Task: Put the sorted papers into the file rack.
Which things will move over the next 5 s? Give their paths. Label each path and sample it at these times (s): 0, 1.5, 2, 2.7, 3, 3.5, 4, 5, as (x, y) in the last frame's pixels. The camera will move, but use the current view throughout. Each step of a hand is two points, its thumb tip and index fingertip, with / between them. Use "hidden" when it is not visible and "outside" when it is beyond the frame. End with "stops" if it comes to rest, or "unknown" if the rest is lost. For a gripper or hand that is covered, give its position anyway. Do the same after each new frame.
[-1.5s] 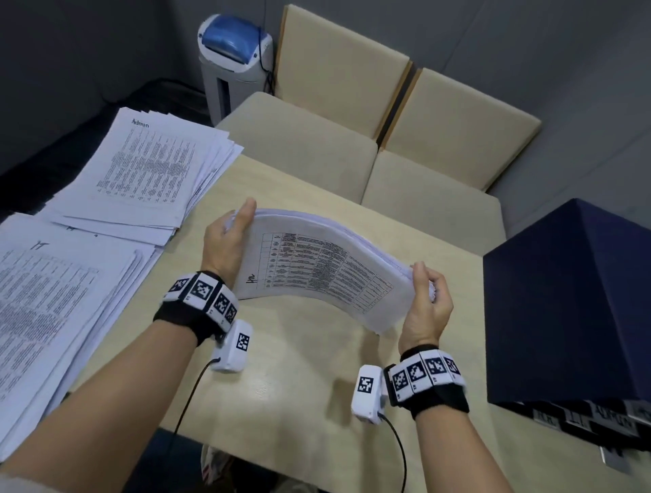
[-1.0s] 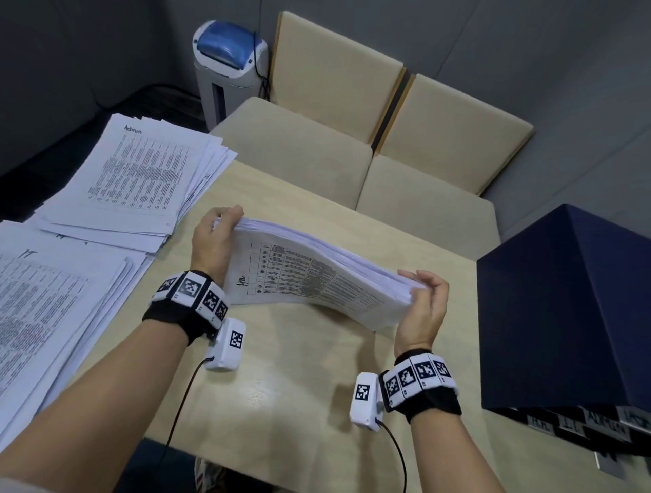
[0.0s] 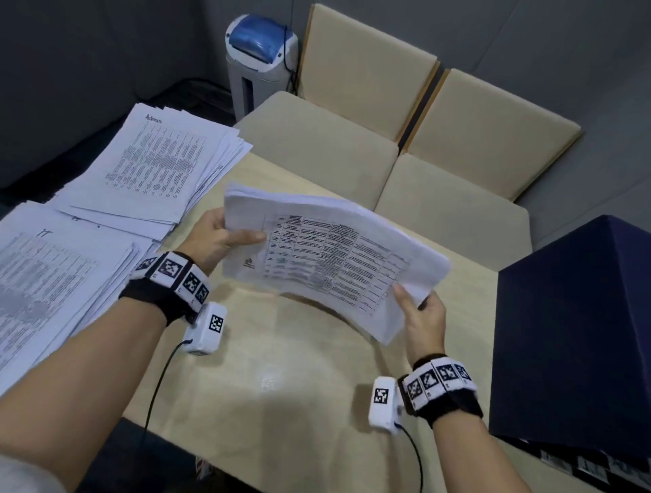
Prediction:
paper stack marked HR: (334, 259) (393, 452) outside outside outside (570, 479) (565, 481) hidden
left hand: (265, 237)/(266, 217) (312, 330)/(308, 326) (439, 481)/(419, 491) outside outside outside outside (22, 288)/(24, 291)
right hand: (396, 287)/(400, 282) (474, 473)/(461, 433) outside outside outside (566, 463)/(576, 472) (480, 490)/outside (176, 312)/(176, 317)

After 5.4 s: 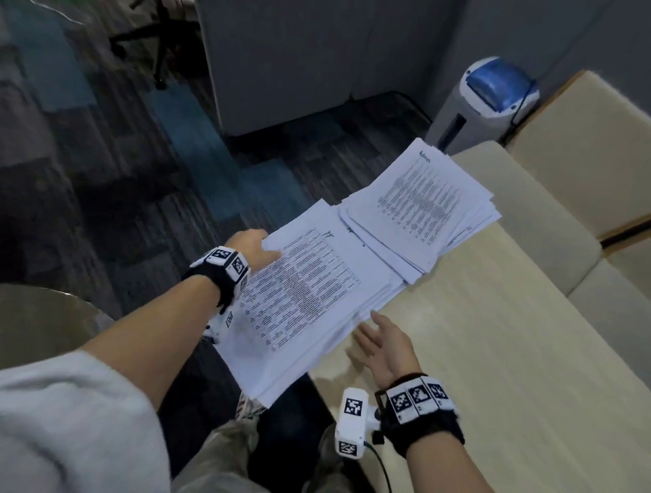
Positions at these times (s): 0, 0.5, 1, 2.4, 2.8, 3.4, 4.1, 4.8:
paper stack marked IT: (300, 293) (319, 325) (467, 441) outside outside (598, 413) (611, 430) (624, 430)
left hand: (279, 251)/(266, 237) (298, 291)/(269, 273) (428, 415)/(421, 402) outside/(641, 359) (535, 342)/(523, 307) (535, 391)/(533, 370) (640, 357)/(600, 345) (622, 335)/(603, 333)
right hand: (365, 318)/(365, 321) (353, 326)/(364, 330) (538, 475)/(547, 446) outside outside outside outside outside

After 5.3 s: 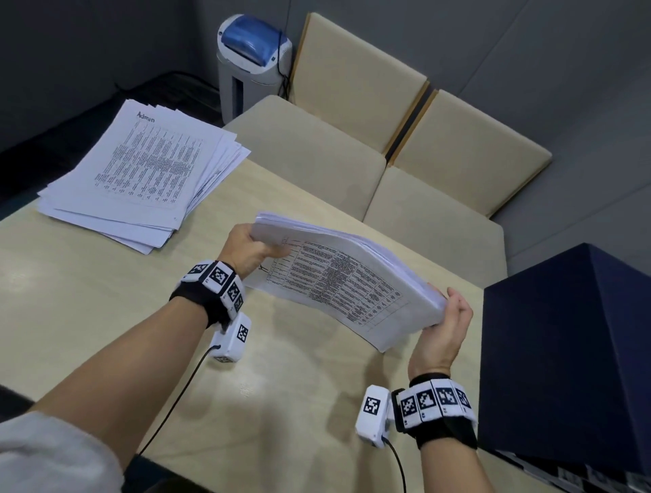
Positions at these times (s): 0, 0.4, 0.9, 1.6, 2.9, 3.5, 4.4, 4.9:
paper stack marked IT: (344, 276) (346, 282) (350, 282) (348, 285) (438, 450) outside outside (540, 451)
left hand: (290, 256)/(290, 235) (280, 263)/(289, 243) (282, 269)/(286, 253) (280, 274)/(285, 259) (364, 388)/(365, 378) outside outside outside
right hand: (451, 300)/(449, 290) (402, 319)/(412, 307) (455, 281)/(443, 285) (399, 322)/(411, 313) outside outside outside (573, 481)/(564, 467)

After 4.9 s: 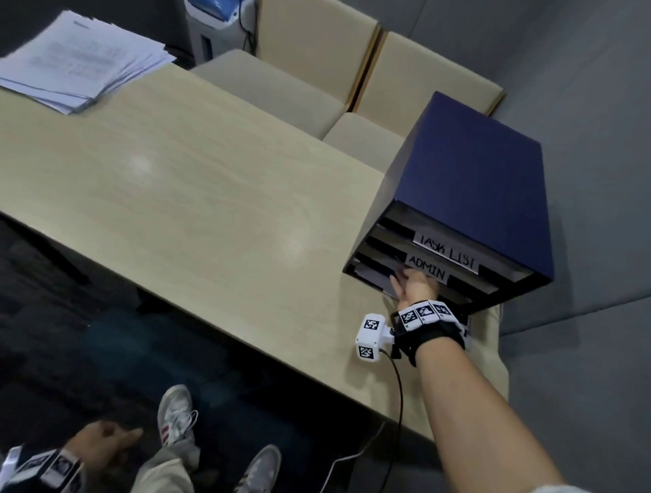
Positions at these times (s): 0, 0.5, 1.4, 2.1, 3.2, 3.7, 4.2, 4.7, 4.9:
paper stack marked Admin: (81, 59) (81, 59) (81, 59) (82, 62) (202, 138) (204, 52) (214, 123) (195, 78) (197, 81)
left hand: (141, 437)/(118, 458) (43, 241)/(41, 249) outside (22, 65)/(9, 59) (161, 136)/(165, 130) (137, 32)/(144, 34) (148, 90)/(152, 91) (144, 40)/(123, 20) (146, 39)/(130, 18)
right hand: (407, 278)/(406, 274) (274, 237)/(271, 239) (118, 110)/(116, 113) (97, 73)/(113, 91) (216, 140)/(220, 128) (221, 93)/(217, 76) (222, 116)/(228, 117) (200, 86)/(232, 85) (203, 91)/(233, 82)

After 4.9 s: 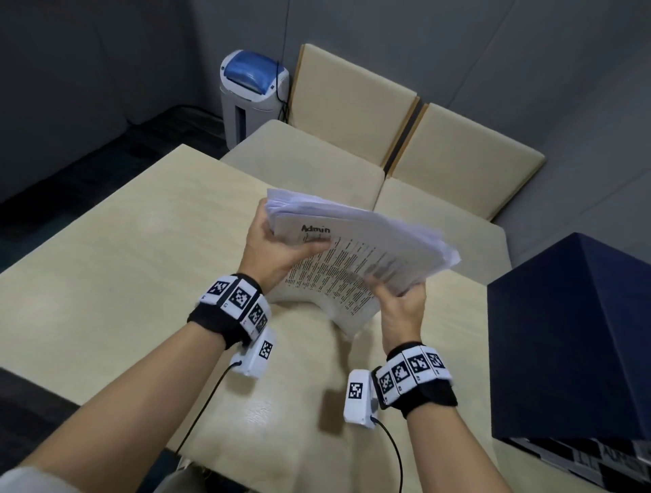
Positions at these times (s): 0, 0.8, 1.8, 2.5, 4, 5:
paper stack marked Admin: (351, 259) (336, 246) (333, 289) (342, 277) (333, 285) outside
left hand: (324, 246)/(292, 211) (305, 213)/(298, 203) (268, 287)/(270, 264) (288, 250)/(271, 230) (270, 287)/(271, 280) (451, 437)/(418, 407)
right hand: (367, 279)/(395, 262) (378, 295)/(417, 288) (386, 327)/(394, 310) (389, 317)/(402, 299) (377, 331)/(379, 326) outside

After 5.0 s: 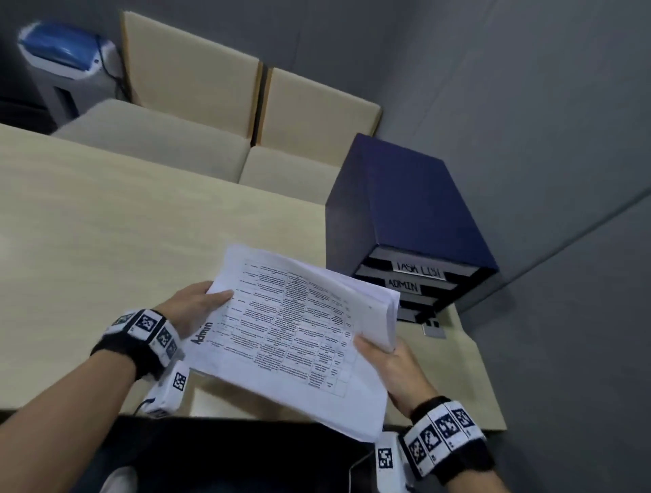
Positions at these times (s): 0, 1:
paper stack marked Admin: (290, 330) (469, 338)
left hand: (244, 291)/(235, 290) (348, 329)/(348, 345)
right hand: (355, 340)/(350, 333) (515, 377)/(503, 363)

